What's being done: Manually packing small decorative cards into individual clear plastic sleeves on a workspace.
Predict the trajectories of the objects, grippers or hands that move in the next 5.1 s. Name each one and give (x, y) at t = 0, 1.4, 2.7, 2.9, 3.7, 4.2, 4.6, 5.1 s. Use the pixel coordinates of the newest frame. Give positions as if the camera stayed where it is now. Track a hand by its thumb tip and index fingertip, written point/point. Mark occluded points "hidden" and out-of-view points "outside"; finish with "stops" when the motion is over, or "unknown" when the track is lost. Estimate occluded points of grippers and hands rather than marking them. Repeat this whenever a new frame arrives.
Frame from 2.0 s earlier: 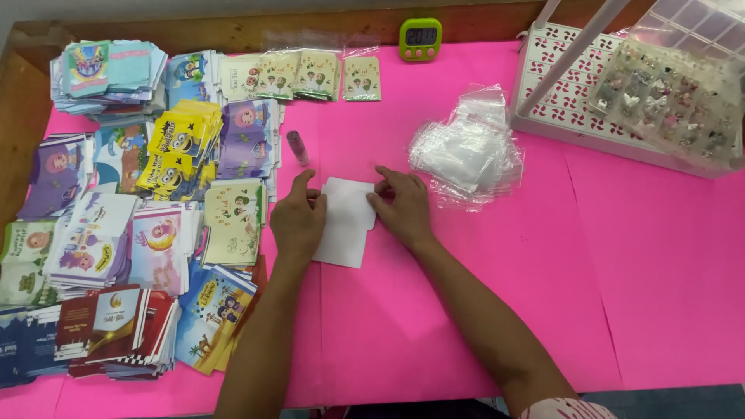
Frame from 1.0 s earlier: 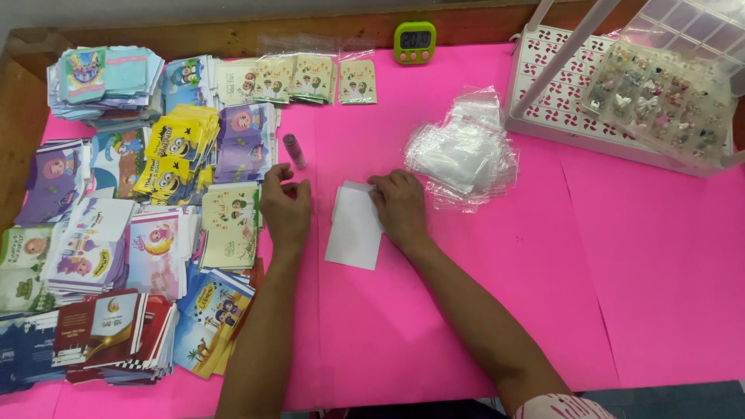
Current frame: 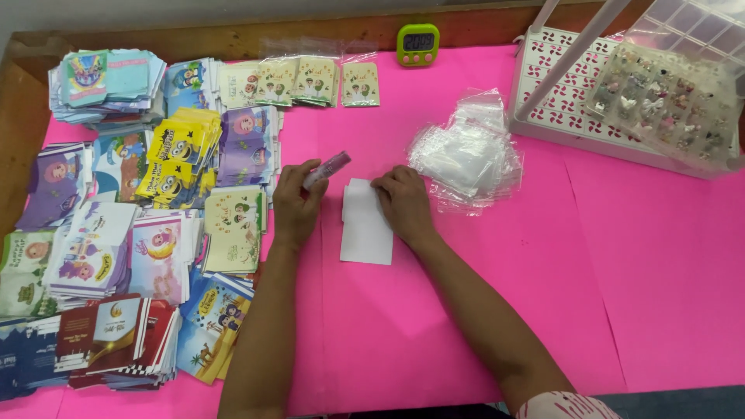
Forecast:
purple glue stick: (327, 170) (347, 190) (344, 209) (345, 209) (346, 175) (361, 172) (374, 169) (389, 169)
left hand: (324, 177)/(317, 162) (347, 188)/(353, 168) (344, 214)/(358, 192) (346, 217)/(359, 194) (347, 180)/(342, 158) (363, 177)/(362, 155) (375, 174)/(378, 152) (388, 174)/(391, 154)
right hand: (380, 187)/(376, 187) (379, 194)/(367, 192) (376, 191)/(364, 193) (378, 189)/(366, 183) (378, 191)/(379, 153) (378, 193)/(388, 148) (374, 191)/(400, 142) (379, 183)/(403, 140)

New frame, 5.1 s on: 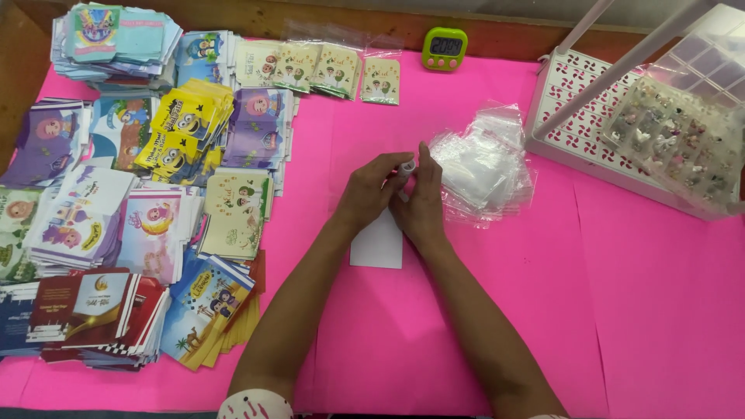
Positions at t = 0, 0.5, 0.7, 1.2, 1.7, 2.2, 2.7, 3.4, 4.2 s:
purple glue stick: (405, 171) (387, 181) (384, 170) (308, 139) stops
left hand: (403, 176)/(410, 156) (378, 186)/(394, 153) (368, 185)/(386, 152) (314, 148)/(303, 124) (314, 173)/(289, 141) (330, 196)/(342, 199) (342, 195)/(346, 196) (336, 201)/(347, 202) (354, 198)/(349, 204)
right hand: (391, 184)/(423, 143) (387, 190)/(419, 146) (386, 192)/(413, 146) (374, 202)/(385, 168) (374, 201)/(382, 174) (375, 201)/(381, 181) (375, 200)/(383, 182) (385, 187)/(388, 188) (389, 184)/(390, 183)

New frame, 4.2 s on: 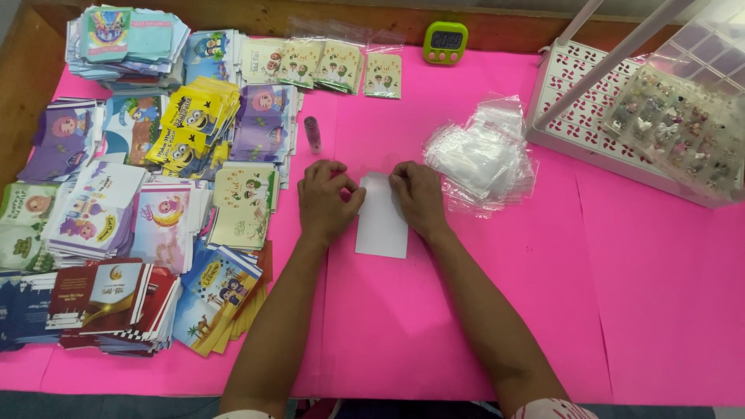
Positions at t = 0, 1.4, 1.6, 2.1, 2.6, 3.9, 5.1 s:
left hand: (358, 189)/(354, 195) (365, 189)/(365, 182) (363, 186)/(365, 181) (365, 198)/(366, 183) (368, 215)/(367, 184) stops
right hand: (392, 175)/(394, 174) (389, 184)/(387, 181) (390, 183)/(387, 180) (389, 183)/(388, 181) (390, 184)/(388, 181) (393, 190)/(382, 187) (377, 205)/(395, 188)

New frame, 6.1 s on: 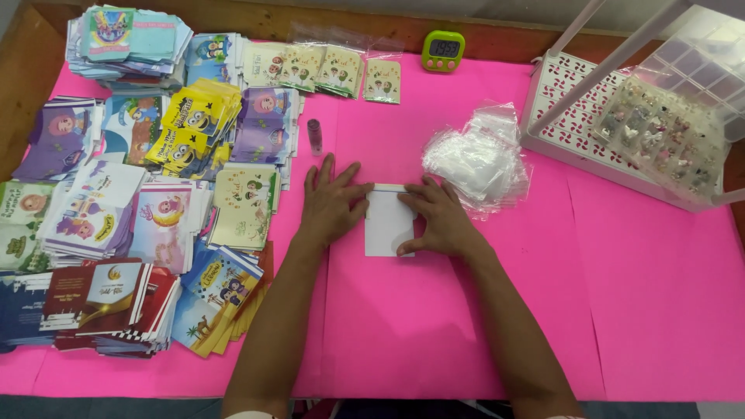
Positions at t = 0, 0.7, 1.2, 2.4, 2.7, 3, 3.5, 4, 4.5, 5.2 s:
cream decorative card envelope with white inside: (389, 220) (389, 218) (388, 214) (388, 200) (387, 202) (387, 202) (386, 201) (388, 201) (387, 208) (402, 199)
left hand: (364, 201)/(372, 187) (362, 207)/(371, 187) (359, 219)/(367, 201) (370, 203)/(370, 181) (367, 201)/(367, 176) (367, 200)/(368, 179) (390, 216)/(370, 177) (379, 209)/(370, 181) (370, 196)/(366, 195) (401, 233)/(399, 205)
right hand: (396, 255)/(400, 198) (396, 241)/(394, 207) (396, 231)/(395, 206) (400, 215)/(407, 175) (406, 212)/(401, 193) (406, 211)/(401, 196) (399, 214)/(401, 194) (398, 213)/(399, 186) (398, 214)/(404, 174) (419, 200)/(425, 172)

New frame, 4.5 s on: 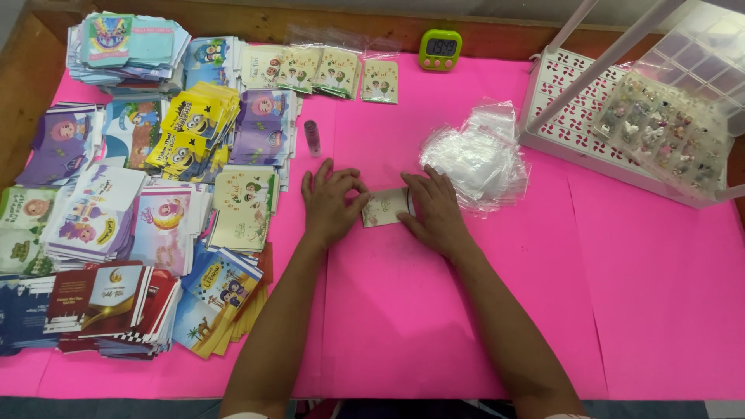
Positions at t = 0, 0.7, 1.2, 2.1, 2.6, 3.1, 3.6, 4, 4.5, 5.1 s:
cream decorative card envelope with white inside: (385, 207) (400, 199) (394, 179) (365, 179) (364, 171) (378, 194) (385, 201) (387, 202) (386, 200) (379, 180)
clear plastic sleeve: hidden hidden (442, 186) (397, 183) (371, 195) (388, 221) (400, 241) stops
left hand: (369, 195)/(364, 195) (400, 232)/(397, 204) (374, 189)/(389, 177) (365, 181)/(364, 183) (357, 172)/(362, 178) (372, 199)/(371, 194) (378, 211)/(380, 209) (378, 212)/(379, 209) (380, 211)/(382, 207) (361, 196)/(351, 152)
right hand: (396, 213)/(402, 173) (417, 199)/(422, 171) (432, 181)/(440, 167) (396, 203)/(406, 178) (382, 213)/(385, 188) (405, 201)/(404, 176) (399, 212)/(397, 195) (395, 211)/(394, 209) stops

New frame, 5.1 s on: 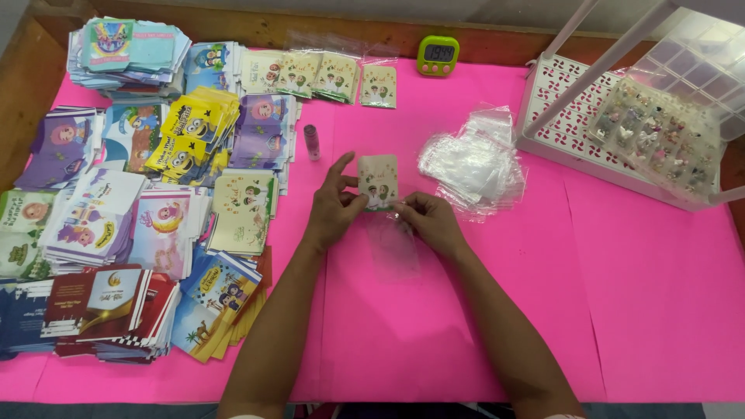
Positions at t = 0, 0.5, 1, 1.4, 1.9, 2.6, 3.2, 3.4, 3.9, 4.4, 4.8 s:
cream decorative card envelope with white inside: (378, 183) (367, 178) (370, 183) (372, 189) (373, 198) (369, 197) (371, 201) (371, 200) (376, 205) (385, 194) (387, 197)
left hand: (360, 198)/(351, 155) (354, 185)/(341, 157) (356, 182)/(343, 166) (357, 184)/(352, 168) (359, 192)/(356, 171) (369, 205)/(354, 165) (371, 209)/(357, 167) (371, 209)/(356, 167) (375, 208)/(365, 170) (374, 198)/(370, 165) (376, 199)/(371, 168)

